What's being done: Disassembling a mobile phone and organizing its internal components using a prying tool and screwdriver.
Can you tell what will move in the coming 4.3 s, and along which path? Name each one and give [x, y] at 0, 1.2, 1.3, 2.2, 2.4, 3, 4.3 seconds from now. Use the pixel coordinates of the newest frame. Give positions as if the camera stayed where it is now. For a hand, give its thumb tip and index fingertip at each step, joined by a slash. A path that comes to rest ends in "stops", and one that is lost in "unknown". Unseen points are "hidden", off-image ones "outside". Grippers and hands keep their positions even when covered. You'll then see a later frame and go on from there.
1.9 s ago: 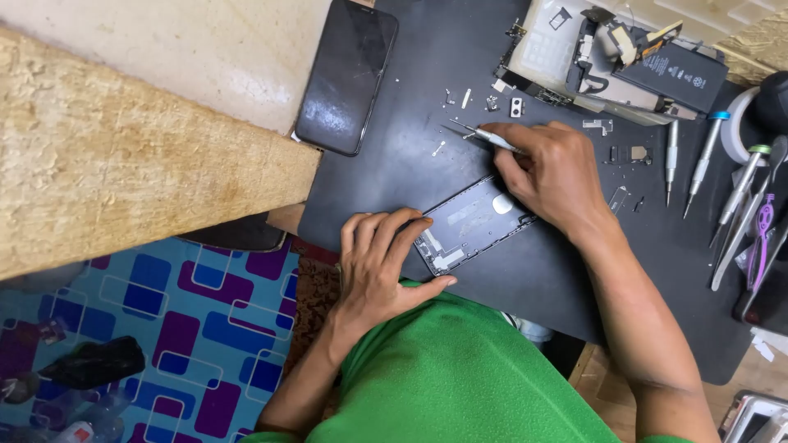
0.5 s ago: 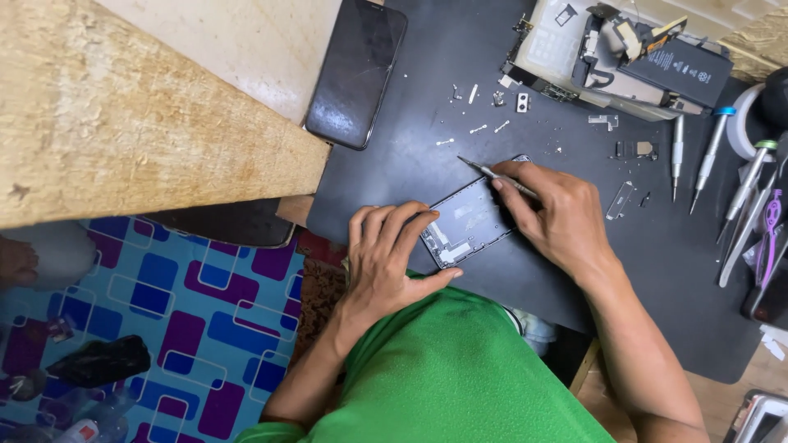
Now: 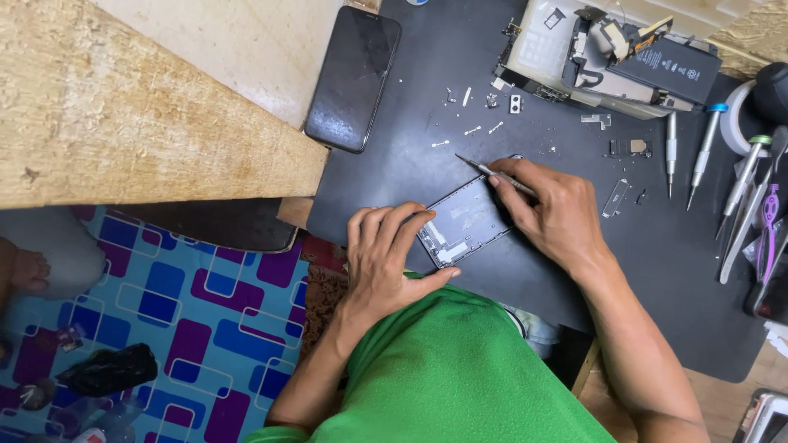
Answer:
slim silver screwdriver: [499, 177] [505, 179] [505, 180] [485, 242] stops
left hand: [456, 265]/[434, 214] [457, 267]/[435, 217] [457, 267]/[434, 217] [464, 274]/[430, 230] stops
right hand: [498, 179]/[493, 172] [502, 178]/[496, 174] [502, 178]/[496, 175] [482, 241]/[483, 236] [481, 242]/[481, 236] [480, 241]/[482, 234] [472, 234]/[488, 235]

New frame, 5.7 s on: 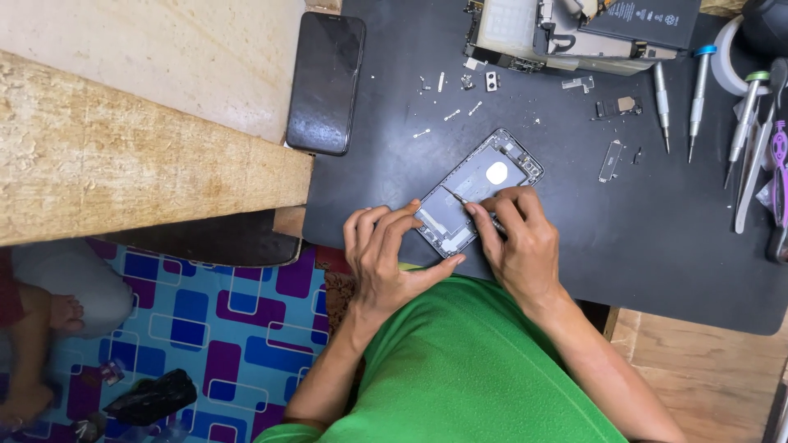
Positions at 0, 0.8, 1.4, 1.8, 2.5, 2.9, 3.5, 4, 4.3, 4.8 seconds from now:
gray phone back housing: [478, 193] [479, 197] [492, 206] [488, 202] [484, 203] [483, 201] [473, 207] [483, 201] stops
slim silver screwdriver: [475, 212] [477, 214] [567, 208] [523, 154] [438, 114] [441, 121] [469, 166] [466, 188] stops
left hand: [460, 248]/[422, 224] [462, 250]/[421, 227] [463, 254]/[431, 217] [464, 244]/[440, 194] [465, 247]/[440, 187] [462, 244]/[438, 184] [467, 246]/[433, 181] [443, 218]/[427, 189] [439, 202]/[426, 180] [441, 199]/[430, 178]
right hand: [470, 203]/[483, 210] [467, 206]/[481, 209] [570, 206]/[570, 208] [514, 165]/[514, 155] [446, 127]/[450, 115] [453, 129]/[448, 114] [464, 177]/[466, 166] [468, 197]/[464, 184] stops

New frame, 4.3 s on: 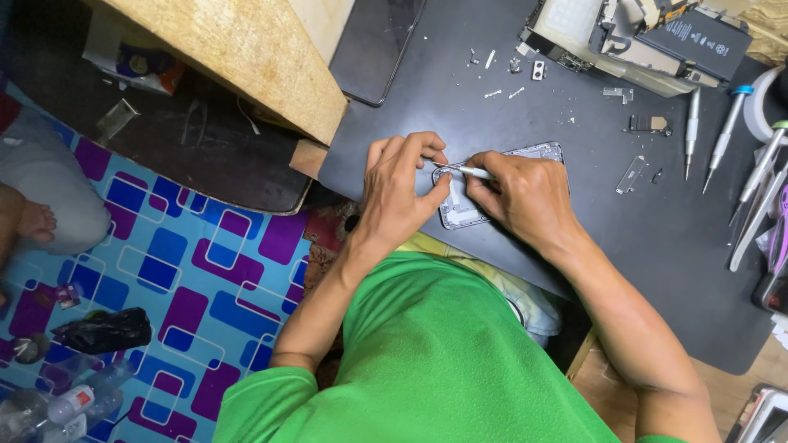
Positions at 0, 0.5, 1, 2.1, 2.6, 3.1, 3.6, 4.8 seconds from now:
slim silver screwdriver: [473, 172] [473, 171] [471, 173] [533, 155] [498, 132] [496, 130] [510, 133] [558, 183]
left hand: [447, 178]/[441, 149] [450, 175]/[446, 147] [451, 175]/[450, 146] [458, 171]/[453, 145] [454, 168]/[451, 142] [454, 166]/[450, 142] [455, 167]/[452, 144] [456, 167]/[457, 166]
right hand: [473, 179]/[474, 166] [472, 180]/[473, 167] [470, 181]/[474, 165] [529, 159]/[524, 149] [504, 140]/[498, 131] [502, 137]/[495, 130] [519, 136]/[511, 132] [562, 184]/[556, 177]

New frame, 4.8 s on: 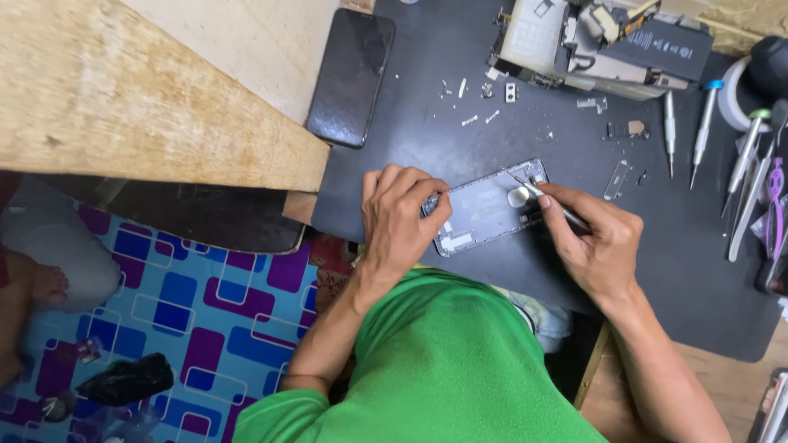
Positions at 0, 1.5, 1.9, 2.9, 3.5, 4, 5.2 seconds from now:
gray phone back housing: [488, 208] [497, 197] stops
slim silver screwdriver: [544, 198] [479, 225] stops
right hand: [548, 199]/[542, 193] [481, 230]/[482, 221] [477, 227]/[480, 216] [474, 228]/[478, 217] [474, 223]/[477, 215] [469, 224]/[486, 220] [472, 221]/[486, 224]

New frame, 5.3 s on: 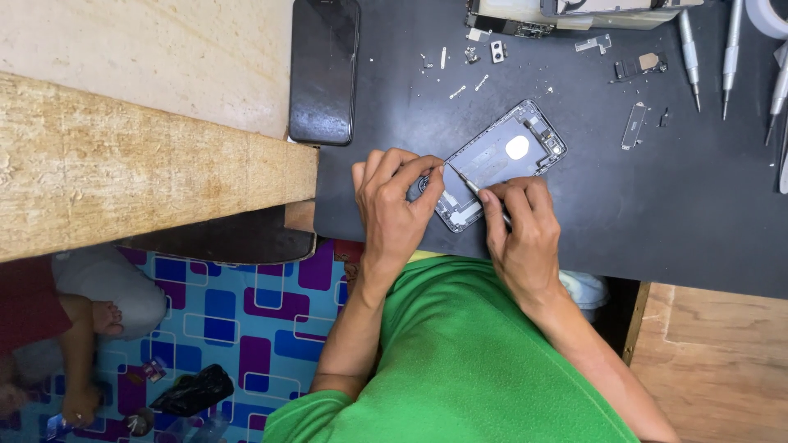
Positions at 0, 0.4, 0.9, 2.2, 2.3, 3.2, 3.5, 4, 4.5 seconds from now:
slim silver screwdriver: [478, 193] [477, 192] [475, 192] [510, 197] [497, 208] [468, 208] stops
left hand: [441, 167]/[442, 166] [441, 167]/[442, 166] [439, 168]/[440, 166] [433, 175]/[437, 168] [431, 177]/[436, 168] [423, 182]/[428, 172] stops
right hand: [482, 191]/[487, 197] [476, 188]/[487, 195] [470, 189]/[484, 192] [511, 193]/[517, 202] [487, 203]/[499, 206] [461, 206]/[475, 208] [460, 205]/[474, 207] [458, 207]/[475, 210] [461, 203]/[468, 206]

